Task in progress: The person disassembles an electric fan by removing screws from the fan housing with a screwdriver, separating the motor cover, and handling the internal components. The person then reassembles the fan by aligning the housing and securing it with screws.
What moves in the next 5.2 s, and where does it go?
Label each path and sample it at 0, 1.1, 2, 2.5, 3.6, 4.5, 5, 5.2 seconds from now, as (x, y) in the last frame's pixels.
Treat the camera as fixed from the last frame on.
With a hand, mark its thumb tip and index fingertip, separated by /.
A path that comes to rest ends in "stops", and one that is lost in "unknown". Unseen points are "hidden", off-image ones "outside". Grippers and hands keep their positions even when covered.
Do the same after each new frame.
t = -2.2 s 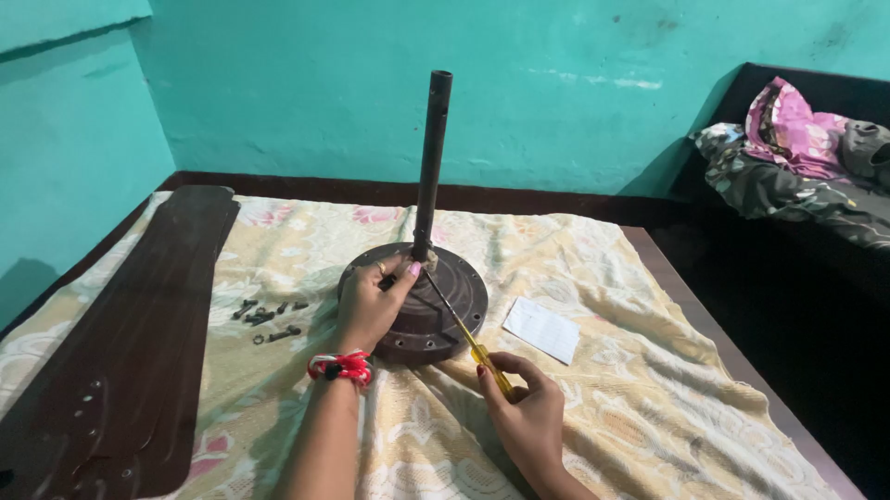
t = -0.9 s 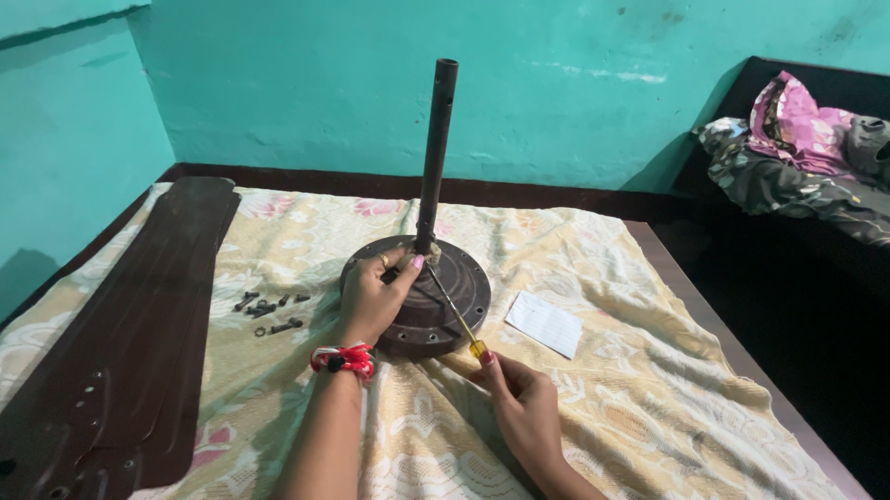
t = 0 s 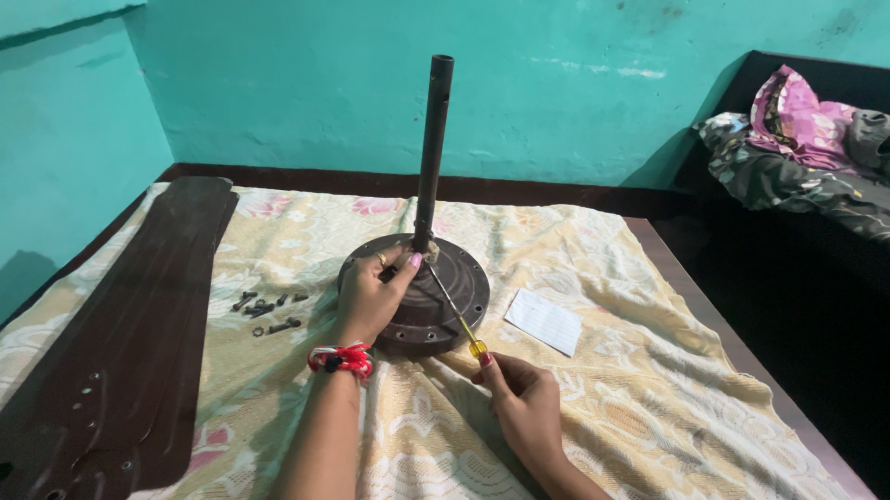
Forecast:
right hand: (484, 363)/(481, 357) (486, 355)/(476, 361) (483, 360)/(492, 339) (485, 355)/(469, 359) (490, 356)/(481, 347) (487, 356)/(488, 337) (483, 361)/(487, 344) (486, 356)/(498, 340)

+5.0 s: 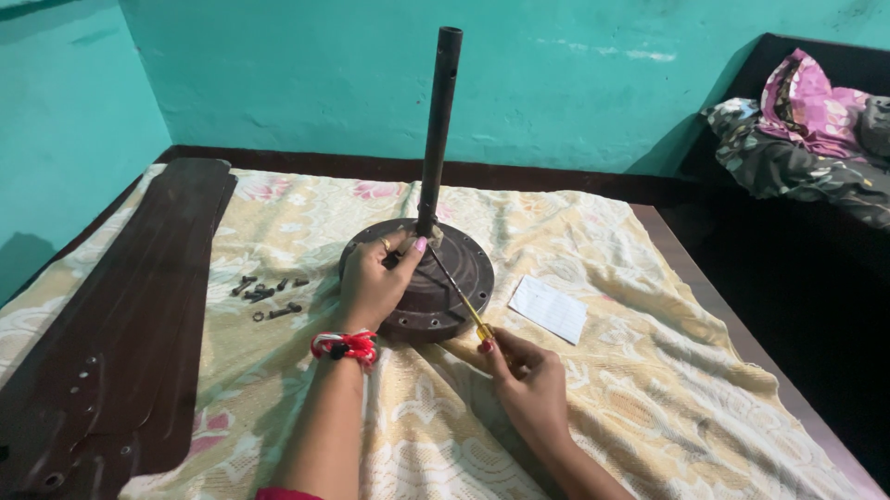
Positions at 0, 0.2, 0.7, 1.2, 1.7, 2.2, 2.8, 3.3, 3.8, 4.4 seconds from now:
yellow-handled screwdriver: (483, 331) (493, 321) (491, 324) (503, 315) (534, 307) (527, 311) stops
beige plastic ring clamp: (434, 236) (434, 238) (428, 238) (436, 242) (448, 258) (473, 296) (464, 309) (371, 241) hidden hidden
left hand: (422, 242)/(420, 235) (423, 241)/(418, 233) (428, 241)/(415, 233) (431, 248)/(420, 237) (439, 266)/(435, 253) (464, 322)/(457, 296) (468, 331)/(464, 309) (362, 260)/(356, 250) (214, 284)/(206, 280) (173, 280)/(177, 272)
right hand: (487, 347)/(491, 330) (490, 342)/(502, 326) (494, 343)/(493, 326) (509, 334)/(516, 310) (516, 333)/(512, 308) (486, 337)/(498, 323) (484, 336)/(487, 325) (480, 349)/(481, 343) (374, 307)/(369, 293) (249, 322)/(228, 306)

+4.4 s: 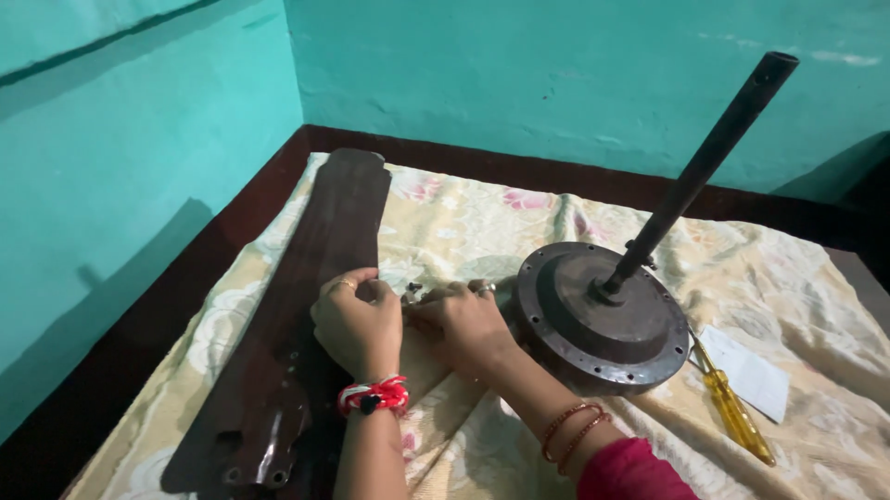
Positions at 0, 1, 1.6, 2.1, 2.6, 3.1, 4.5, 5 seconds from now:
brown fan motor with downrod: (601, 307) (604, 308) (599, 313) (621, 310) (622, 314) (631, 315) stops
left hand: (373, 284)/(374, 276) (534, 297)/(536, 276) (571, 339)/(532, 305) (613, 334)/(603, 291) (620, 297)/(608, 278) (641, 255)/(633, 249) stops
right hand: (429, 333)/(409, 313) (659, 375)/(689, 327) (680, 324)/(667, 308) (683, 265)/(677, 244) (664, 252)/(649, 250) (663, 254)/(653, 251) stops

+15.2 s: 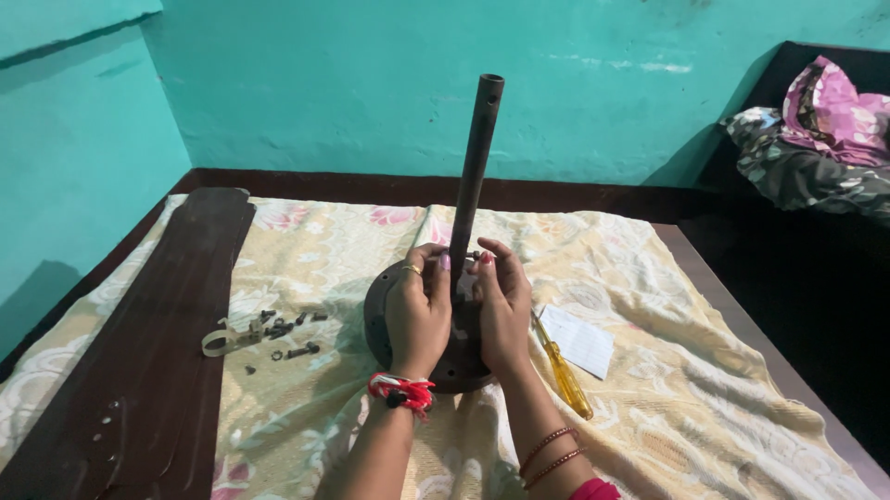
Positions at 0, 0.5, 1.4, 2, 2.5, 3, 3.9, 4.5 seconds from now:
long metal bolt: (469, 256) (468, 257) (468, 259) (467, 258) (468, 258) (463, 257) (387, 265) hidden
left hand: (446, 258)/(447, 253) (445, 260)/(447, 256) (447, 261)/(447, 258) (445, 261)/(445, 258) (446, 262)/(446, 257) (436, 259)/(435, 258) (369, 269)/(374, 267) (243, 320)/(236, 319)
right hand: (484, 261)/(479, 243) (480, 264)/(476, 243) (481, 262)/(468, 251) (478, 268)/(476, 247) (481, 266)/(480, 244) (491, 260)/(477, 251) (439, 327)/(412, 297) (433, 320)/(394, 296)

